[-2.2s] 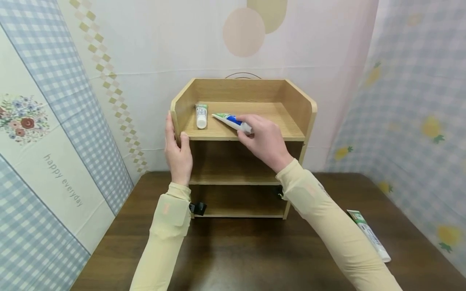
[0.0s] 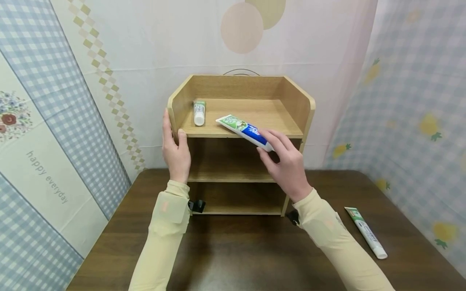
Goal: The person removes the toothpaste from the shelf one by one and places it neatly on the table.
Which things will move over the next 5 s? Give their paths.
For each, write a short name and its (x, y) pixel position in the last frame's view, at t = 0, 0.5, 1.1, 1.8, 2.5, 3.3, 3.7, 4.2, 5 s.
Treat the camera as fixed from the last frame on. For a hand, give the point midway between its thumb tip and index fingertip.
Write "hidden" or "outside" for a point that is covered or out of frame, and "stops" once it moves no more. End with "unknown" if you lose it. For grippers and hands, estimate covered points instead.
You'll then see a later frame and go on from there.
blue and green toothpaste tube: (246, 132) (253, 135) (279, 147) (303, 156) (308, 180) (318, 206) (317, 218) (318, 224) (320, 234)
right hand: (259, 141) (267, 147) (290, 160) (322, 172) (338, 198) (341, 215) (336, 222) (336, 226) (333, 246)

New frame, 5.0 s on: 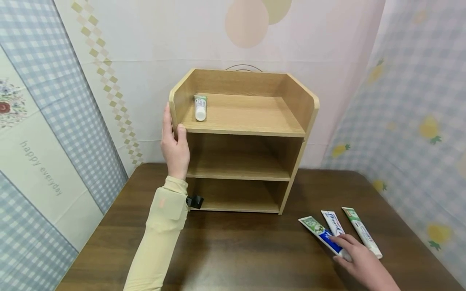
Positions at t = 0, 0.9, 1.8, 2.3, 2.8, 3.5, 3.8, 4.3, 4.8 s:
blue and green toothpaste tube: (324, 236) (320, 235) (318, 234) (319, 232) (326, 245) stops
right hand: (331, 247) (325, 249) (321, 249) (322, 244) (322, 237) (288, 205) (274, 186) (258, 163) (237, 135)

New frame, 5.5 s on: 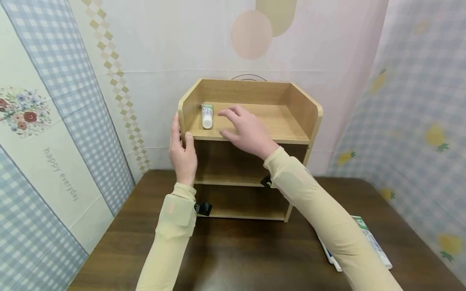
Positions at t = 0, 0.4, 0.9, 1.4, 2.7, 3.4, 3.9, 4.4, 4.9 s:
white and green toothpaste tube: (208, 116) (208, 116) (205, 116) (207, 119) (212, 126) (208, 128) (208, 130) (214, 140) (241, 150)
right hand: (221, 124) (205, 122) (201, 123) (206, 128) (212, 133) (211, 136) (213, 141) (221, 154) (247, 164)

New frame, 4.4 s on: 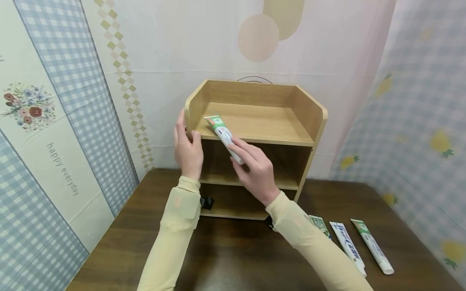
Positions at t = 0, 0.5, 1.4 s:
white and green toothpaste tube: (226, 138) (252, 147) (292, 179)
right hand: (232, 151) (258, 161) (301, 202)

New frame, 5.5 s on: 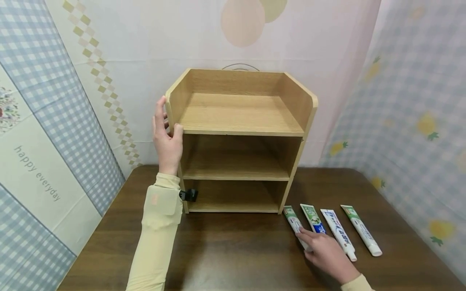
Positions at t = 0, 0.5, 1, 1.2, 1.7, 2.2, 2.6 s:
right hand: (304, 240) (301, 242) (302, 237) (302, 236) (298, 231) (300, 230) (300, 226)

